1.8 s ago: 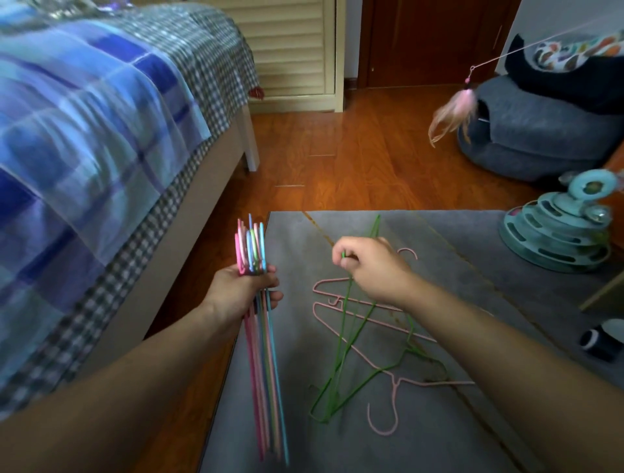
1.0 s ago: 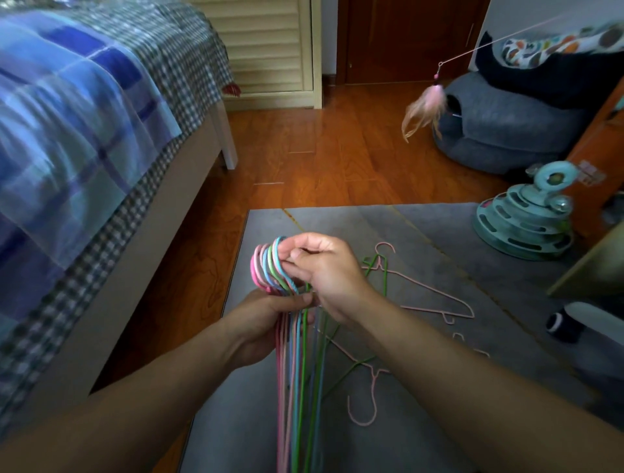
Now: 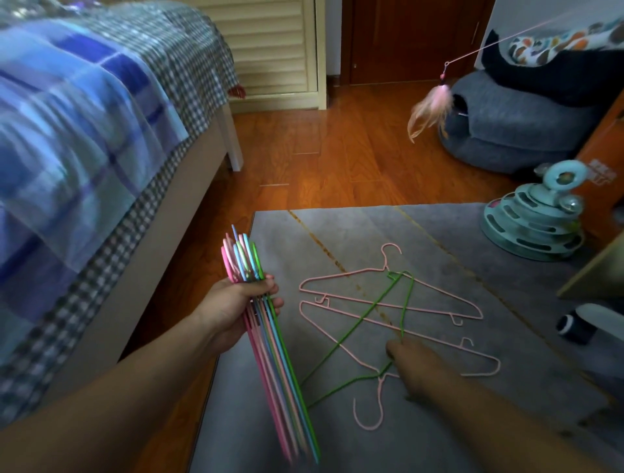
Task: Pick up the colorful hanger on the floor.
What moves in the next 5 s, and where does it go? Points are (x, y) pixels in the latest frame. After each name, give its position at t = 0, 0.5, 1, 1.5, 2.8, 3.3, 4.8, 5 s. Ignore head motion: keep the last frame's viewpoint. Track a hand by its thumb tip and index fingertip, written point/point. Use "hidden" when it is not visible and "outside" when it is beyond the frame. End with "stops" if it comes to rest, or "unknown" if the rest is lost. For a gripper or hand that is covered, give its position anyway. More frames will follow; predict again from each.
bunch of colorful hangers: (265, 339) (239, 321) (299, 340) (272, 349) (289, 336) (287, 351) (272, 352) (274, 347)
green hanger: (281, 346) (256, 328) hidden hidden hidden hidden hidden hidden
green hanger: (363, 339) (371, 272) (321, 348) (291, 357) hidden hidden hidden hidden
pale pink hanger: (388, 346) (388, 346) (388, 346) (388, 346) (329, 350) (313, 359) (294, 366) (285, 357)
pale pink hanger: (390, 292) (390, 292) (390, 292) (390, 292) (390, 292) (390, 292) (411, 359) (392, 307)
left hand: (277, 285)/(277, 280) (245, 268)/(243, 262) (309, 294)/(314, 276) (286, 299)/(285, 287) (299, 286)/(296, 269) (307, 306)/(307, 294) (284, 301)/(281, 292) (286, 298)/(283, 288)
right hand: (404, 381)/(396, 357) (386, 284)/(391, 290) (300, 270)/(280, 279) (430, 352)/(420, 329) (301, 327)/(281, 300) (295, 366)/(281, 344) (374, 356)/(382, 354) (379, 303)/(380, 305)

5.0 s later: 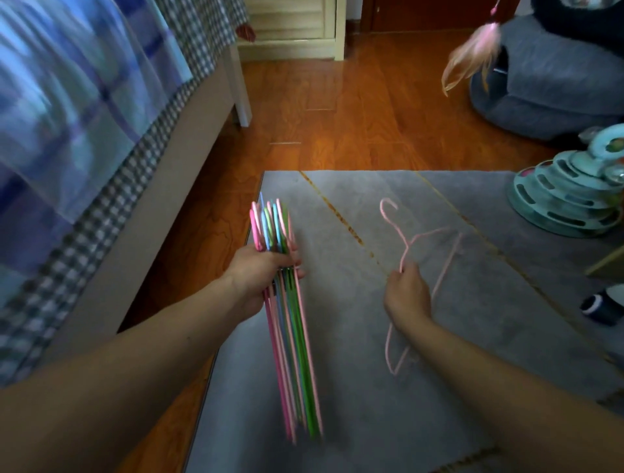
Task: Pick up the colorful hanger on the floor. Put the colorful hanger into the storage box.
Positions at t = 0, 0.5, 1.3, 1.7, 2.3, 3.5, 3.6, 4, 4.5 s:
bunch of colorful hangers: (286, 312) (310, 288) (337, 316) (365, 286) hidden hidden hidden hidden hidden
pale pink hanger: (421, 278) (324, 270) (357, 319) hidden hidden hidden hidden hidden hidden
left hand: (299, 262)/(296, 252) (315, 234)/(316, 221) (336, 265)/(341, 251) (331, 163)/(347, 159) unknown
right hand: (397, 273)/(397, 274) (321, 263)/(309, 245) (310, 310)/(302, 299) (278, 260)/(248, 237) unknown

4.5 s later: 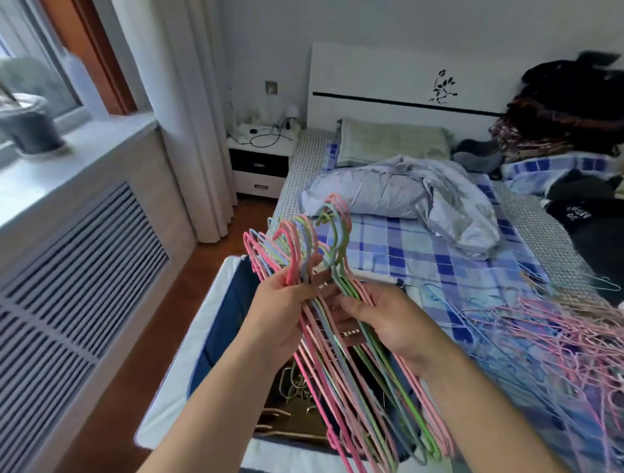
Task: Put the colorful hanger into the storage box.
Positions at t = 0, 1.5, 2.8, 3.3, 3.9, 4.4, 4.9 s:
bunch of colorful hangers: (331, 341) (169, 407) (275, 346) (287, 343) (331, 352) (284, 422) (294, 423)
left hand: (321, 295)/(328, 263) (194, 331)/(197, 331) (309, 292)/(320, 268) (209, 379)/(205, 335) (206, 387)/(205, 338) (205, 399)/(209, 351) (240, 392)/(251, 361)
right hand: (339, 297)/(328, 300) (346, 363)/(336, 350) (333, 278)/(337, 278) (333, 314)/(333, 318) (348, 311)/(339, 308) (321, 414)/(317, 416) (298, 408)/(309, 399)

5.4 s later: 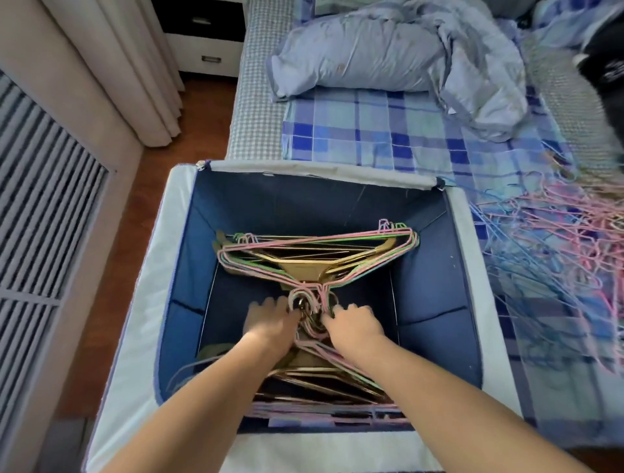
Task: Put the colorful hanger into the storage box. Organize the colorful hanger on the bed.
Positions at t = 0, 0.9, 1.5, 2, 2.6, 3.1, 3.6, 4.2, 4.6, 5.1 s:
bunch of colorful hangers: (317, 366) (341, 373) (377, 364) stops
light blue hanger: hidden hidden (505, 260) (505, 260) (533, 249) outside outside outside outside outside
bright pink hanger: hidden outside outside outside outside outside outside (616, 319) (615, 320) outside
left hand: (289, 335)/(297, 310) (338, 338)/(336, 333) outside outside (554, 235)/(573, 237) outside outside outside outside outside
right hand: (339, 326)/(329, 316) (423, 307)/(399, 290) outside outside outside outside outside outside outside outside

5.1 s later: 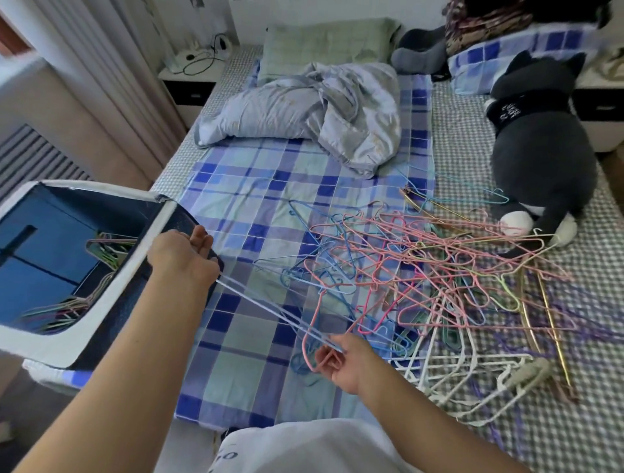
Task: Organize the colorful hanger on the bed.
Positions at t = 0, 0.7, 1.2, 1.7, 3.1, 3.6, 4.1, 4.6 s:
light blue hanger: (268, 307) (291, 311) (270, 323) (205, 261) (212, 309) (241, 330) (263, 345) (263, 346)
bright pink hanger: (331, 314) (372, 295) (393, 291) (369, 364) (362, 329) (373, 365) stops
pale lavender-blue hanger: hidden hidden hidden hidden (385, 298) (388, 317) (405, 320) (406, 319)
left hand: (188, 240)/(195, 229) (236, 293)/(222, 282) (212, 270)/(213, 272) (223, 243)/(228, 258) (181, 278)/(198, 293) (231, 294)/(239, 312) (256, 311)/(257, 334) (258, 317)/(261, 337)
right hand: (325, 342)/(321, 342) (364, 323)/(357, 319) (401, 326)/(402, 325) (373, 381)/(377, 384) (392, 323)/(394, 319) (421, 334)/(409, 339) (446, 348)/(434, 353) (436, 358)/(431, 358)

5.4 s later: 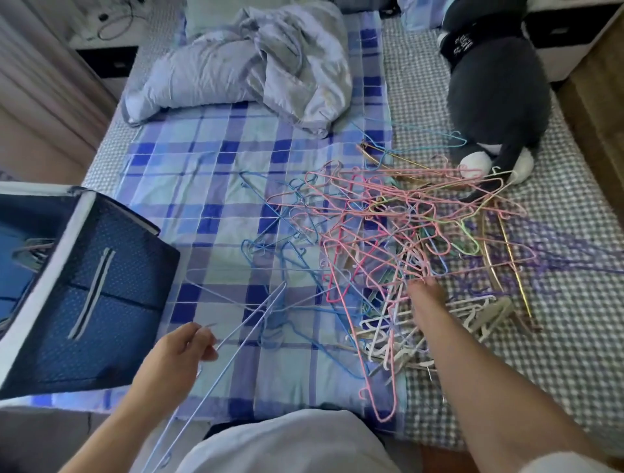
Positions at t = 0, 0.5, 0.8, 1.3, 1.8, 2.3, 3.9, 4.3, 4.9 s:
light blue hanger: (219, 366) (231, 356) (230, 360) (216, 364) (242, 354) (245, 355) (299, 342) (328, 347) (338, 328)
bright pink hanger: (371, 351) (372, 340) (368, 328) (366, 327) (361, 325) (361, 348) (398, 371) hidden hidden
pale lavender-blue hanger: (375, 263) (373, 270) (343, 294) (343, 294) (343, 294) (335, 293) (353, 292) (399, 281) (404, 272)
left hand: (205, 329)/(214, 351) (214, 320)/(225, 336) (214, 323)/(225, 340) (200, 325)/(212, 342) (225, 324)/(235, 340) (228, 326)/(240, 343) (329, 264)/(328, 277) (378, 264)/(378, 272) (368, 263)/(374, 271)
right hand: (411, 288)/(417, 279) (394, 304)/(390, 289) (367, 291)/(367, 291) (358, 292)/(355, 281) (377, 344)/(368, 346) (355, 349)/(346, 348) unknown

